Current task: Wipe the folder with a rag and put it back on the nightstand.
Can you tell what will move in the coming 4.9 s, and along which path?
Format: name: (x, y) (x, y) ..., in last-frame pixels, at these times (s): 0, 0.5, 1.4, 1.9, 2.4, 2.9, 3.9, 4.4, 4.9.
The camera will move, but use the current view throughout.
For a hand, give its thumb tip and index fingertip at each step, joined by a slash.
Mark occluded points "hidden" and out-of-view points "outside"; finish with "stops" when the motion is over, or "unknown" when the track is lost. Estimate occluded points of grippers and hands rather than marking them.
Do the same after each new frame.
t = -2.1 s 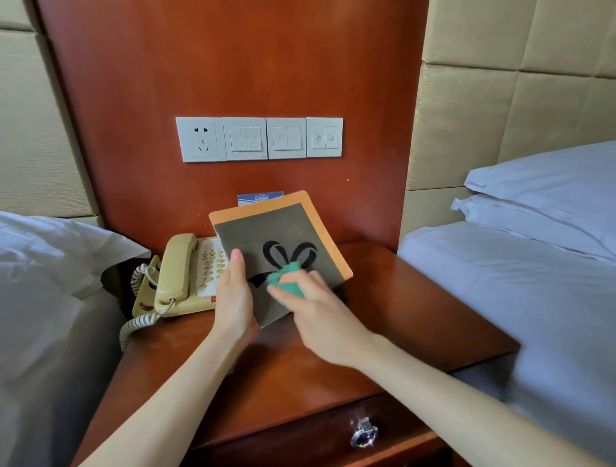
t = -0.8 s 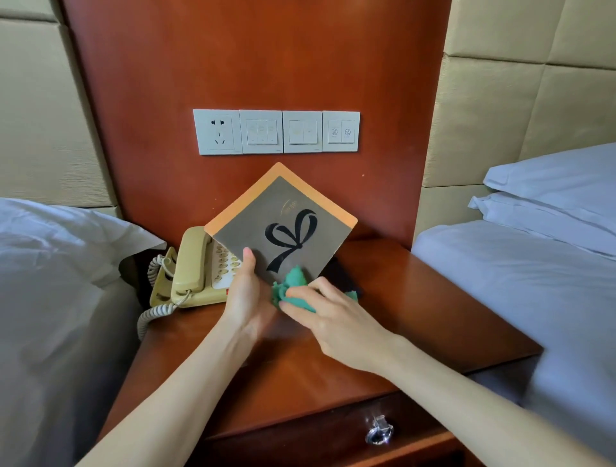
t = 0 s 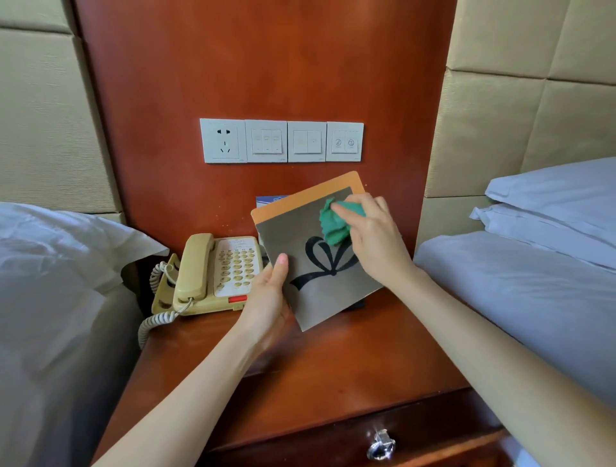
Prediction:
gray folder with orange border and bow design: (316, 249) (309, 242) (341, 270) (332, 273) (329, 256) (329, 253) (329, 265) (331, 268) (329, 280)
green rag: (339, 221) (349, 243) (370, 251) (361, 250) (380, 266) (397, 285) (345, 233) (352, 232) (355, 242)
left hand: (287, 256)/(308, 254) (279, 251)/(299, 246) (296, 262)/(307, 250) (284, 260)/(296, 250) (294, 264)/(306, 247) (271, 272)/(269, 226) (298, 262)/(302, 254) (303, 265)/(308, 258) (303, 269)/(308, 258)
right hand: (358, 222)/(337, 201) (363, 256)/(353, 232) (364, 242)/(357, 219) (367, 246)/(351, 230) (378, 250)/(364, 235) (379, 251)/(372, 239) (360, 250)/(348, 220) (368, 250)/(352, 221) (364, 246)/(350, 224)

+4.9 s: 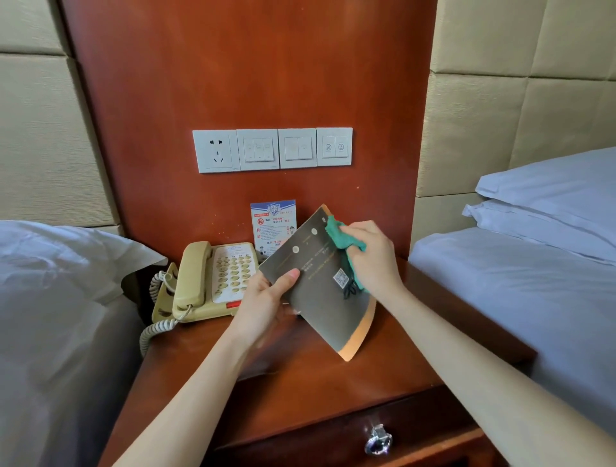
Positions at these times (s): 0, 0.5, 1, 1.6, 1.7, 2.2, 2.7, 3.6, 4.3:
gray folder with orange border and bow design: (322, 282) (332, 291) (314, 287) (296, 249) (299, 249) (278, 232) (260, 229) (375, 260) (386, 235)
green rag: (346, 244) (331, 257) (361, 325) (399, 321) (403, 333) (376, 339) (361, 386) (441, 305) (441, 305)
left hand: (296, 272)/(301, 261) (303, 272)/(310, 261) (284, 269)/(288, 260) (269, 257)/(269, 239) (271, 258)/(274, 242) (251, 249)/(253, 236) (229, 250)/(230, 237) (325, 274)/(359, 244) (332, 265)/(330, 238)
right hand: (355, 247)/(341, 226) (351, 263)/(324, 249) (375, 321)/(342, 326) (408, 321)/(376, 315) (414, 334)/(380, 332) (368, 338)/(351, 319) (370, 370)/(367, 399) (431, 251)/(411, 257) (421, 251)/(420, 230)

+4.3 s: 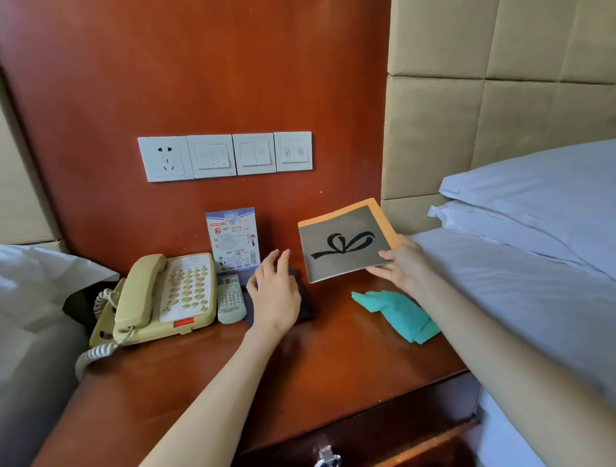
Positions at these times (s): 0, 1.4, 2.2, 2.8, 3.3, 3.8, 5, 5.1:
gray folder with orange border and bow design: (346, 242) (338, 276) stops
green rag: (399, 313) (384, 322) (302, 281) (318, 350) (323, 356) (329, 392) (435, 427) (447, 458)
left hand: (288, 275)/(286, 248) (343, 308)/(346, 284) (257, 269)/(273, 270) (223, 340)/(250, 330) (308, 413)/(301, 386) (290, 391)/(277, 398) (387, 426)/(397, 416) (427, 449)/(434, 445)
right hand: (379, 257)/(380, 235) (391, 327)/(391, 314) (341, 276)/(328, 266) (375, 324)/(368, 325) (378, 401)/(353, 353) (382, 359)/(382, 369) (477, 409)/(458, 397) (507, 422)/(495, 414)

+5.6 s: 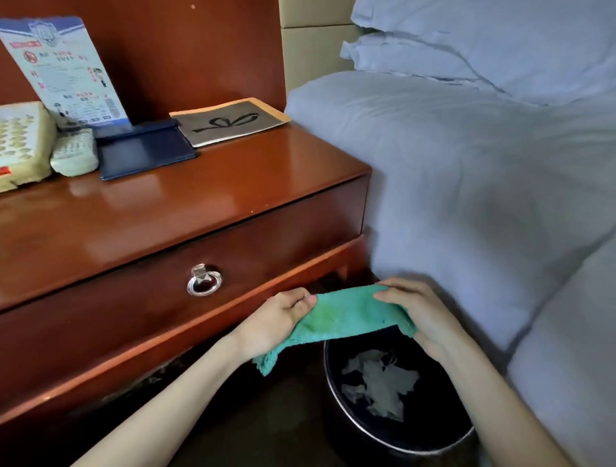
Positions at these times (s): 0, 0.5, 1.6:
green rag: (342, 316) (343, 339) (314, 332)
left hand: (316, 294)/(307, 314) (317, 323)/(312, 335) (289, 308)/(306, 311)
right hand: (373, 295)/(368, 291) (368, 328)/(365, 332) (356, 291)/(343, 283)

